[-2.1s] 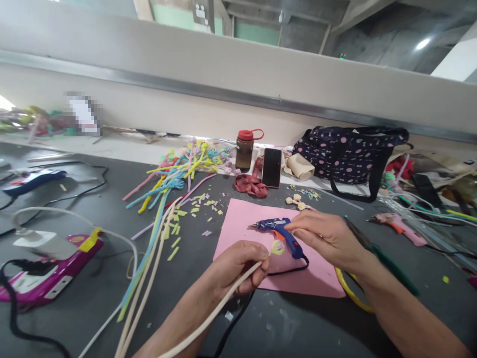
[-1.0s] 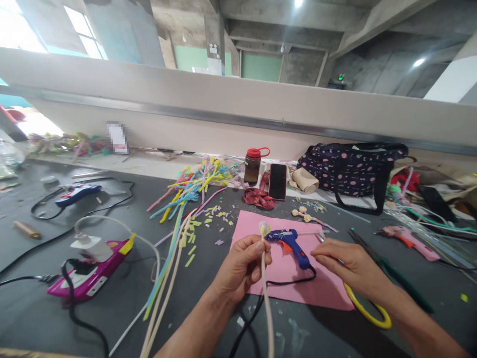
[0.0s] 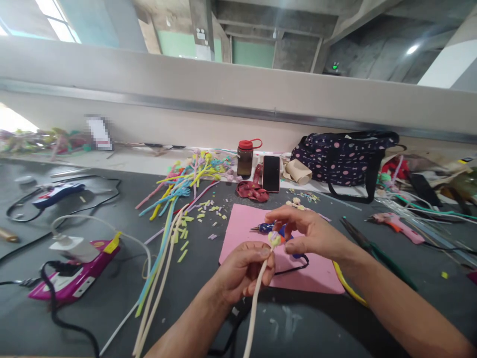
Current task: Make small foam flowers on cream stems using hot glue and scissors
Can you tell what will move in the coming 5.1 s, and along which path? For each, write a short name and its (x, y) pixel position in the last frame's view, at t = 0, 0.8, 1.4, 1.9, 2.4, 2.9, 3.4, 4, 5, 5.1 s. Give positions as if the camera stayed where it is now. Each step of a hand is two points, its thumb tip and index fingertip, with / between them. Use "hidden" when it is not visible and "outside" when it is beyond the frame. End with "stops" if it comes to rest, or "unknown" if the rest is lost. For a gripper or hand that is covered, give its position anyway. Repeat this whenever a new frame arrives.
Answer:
small foam flower on a cream stem: (256, 291) (258, 290) (255, 284) (256, 285) (265, 278) (265, 278) (262, 280) (254, 281) (259, 284) (256, 286)
scissors with red and yellow handles: (338, 267) (338, 267) (338, 267) (338, 267) (338, 267) (338, 267) (338, 267) (338, 267) (338, 267) (336, 249)
left hand: (269, 251)/(271, 264) (271, 253)/(275, 266) (268, 250)/(269, 262) (269, 251)/(270, 262) (272, 241)/(272, 254) (273, 241)/(272, 254) (275, 244)/(271, 256) (266, 245)/(270, 257) (270, 245)/(268, 255) (270, 245)/(268, 255)
right hand: (284, 251)/(268, 223) (272, 246)/(266, 244) (278, 233)/(265, 225) (272, 234)/(263, 230) (278, 231)/(278, 232) (277, 231)/(278, 233) (277, 232)/(278, 235) (272, 238)/(268, 224) (356, 273)/(350, 253) (357, 273)/(349, 250)

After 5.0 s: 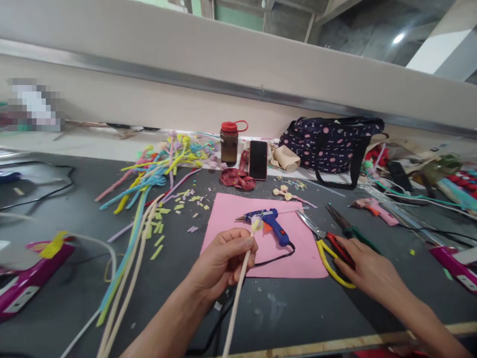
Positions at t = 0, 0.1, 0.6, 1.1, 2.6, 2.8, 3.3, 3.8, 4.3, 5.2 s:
small foam flower on a cream stem: (240, 284) (237, 286) (240, 277) (249, 273) (252, 264) (254, 256) stops
scissors with red and yellow handles: (324, 243) (325, 242) (335, 246) hidden (269, 211) (258, 211) (256, 212) stops
left hand: (254, 239)/(252, 250) (254, 240)/(251, 250) (252, 237)/(250, 246) (253, 237)/(249, 248) (236, 222)/(242, 226) (234, 222)/(238, 221) (237, 224)/(242, 224) (230, 222)/(237, 226) stops
right hand: (338, 258)/(334, 239) (339, 258)/(333, 236) (352, 249)/(341, 231) unknown

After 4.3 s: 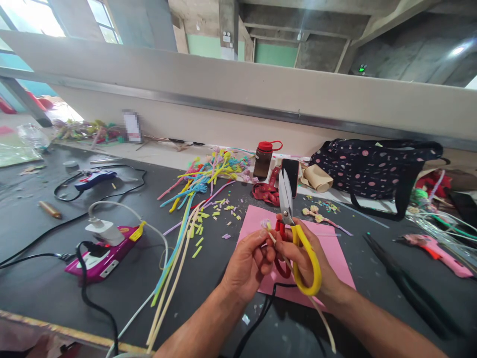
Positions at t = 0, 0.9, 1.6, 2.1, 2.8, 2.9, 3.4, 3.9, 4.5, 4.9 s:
small foam flower on a cream stem: (293, 271) (293, 271) (293, 270) (295, 269) (312, 262) (315, 261) (322, 260) (317, 270) (320, 262) (303, 269)
scissors with red and yellow handles: (291, 229) (291, 228) (291, 228) (295, 226) (315, 219) (318, 219) (328, 215) (317, 227) (321, 221) (296, 233)
left hand: (268, 232)/(275, 239) (268, 234)/(275, 239) (269, 233)/(276, 235) (268, 234)/(271, 233) (230, 214)/(234, 222) (222, 213)/(229, 216) (223, 211)/(207, 198) (284, 243)/(271, 211) (254, 220)/(255, 223) (283, 241)/(284, 241)
right hand: (277, 241)/(280, 227) (276, 242)/(279, 229) (277, 242)/(279, 226) (279, 239)/(282, 225) (300, 230)/(303, 221) (303, 229)/(305, 216) (312, 225)/(314, 210) (300, 238)/(300, 216) (306, 233)/(306, 216) (284, 248)/(287, 223)

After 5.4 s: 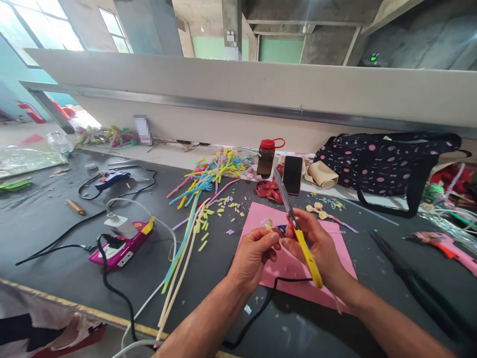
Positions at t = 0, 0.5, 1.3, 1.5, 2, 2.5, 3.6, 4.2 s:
small foam flower on a cream stem: (300, 261) (279, 255) (274, 249) stops
scissors with red and yellow handles: (295, 226) (284, 238) (280, 238) stops
left hand: (279, 234)/(279, 237) (269, 235)/(269, 235) (269, 231)/(269, 234) (268, 231)/(268, 235) (267, 230)/(266, 237) (266, 228)/(266, 237) (263, 227)/(262, 235) (262, 226)/(263, 234)
right hand: (285, 242)/(290, 214) (281, 253)/(282, 217) (283, 249)/(280, 219) stops

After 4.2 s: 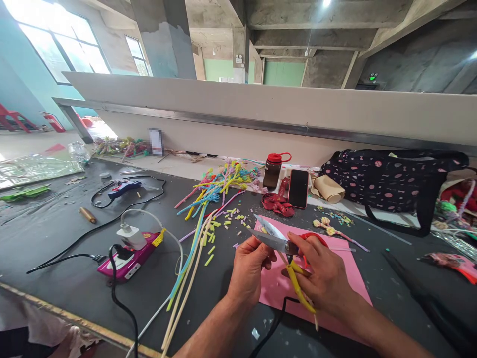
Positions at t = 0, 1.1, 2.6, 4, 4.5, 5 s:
small foam flower on a cream stem: (287, 265) (287, 266) (285, 280) (285, 285) stops
scissors with red and yellow handles: (289, 252) (288, 252) (295, 252) stops
left hand: (273, 241)/(273, 249) (272, 241)/(272, 249) (272, 237)/(277, 239) (276, 241)/(279, 250) stops

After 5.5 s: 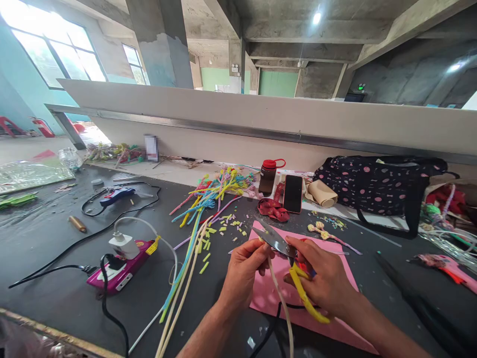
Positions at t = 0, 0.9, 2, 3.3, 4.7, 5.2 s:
small foam flower on a cream stem: (279, 291) (279, 292) (279, 292) (271, 295) (283, 296) (287, 301)
scissors with red and yellow handles: (292, 259) (293, 259) (292, 259) (307, 242) (298, 255) (288, 262)
left hand: (270, 247)/(273, 254) (271, 248)/(272, 257) (270, 246)/(273, 254) (273, 249)/(279, 253) (275, 253)/(271, 257) (276, 256)/(271, 258)
right hand: (289, 273)/(287, 241) (291, 273)/(286, 244) (290, 273)/(286, 244) (302, 250)/(296, 235) (291, 268)/(292, 236) (298, 280)/(286, 246)

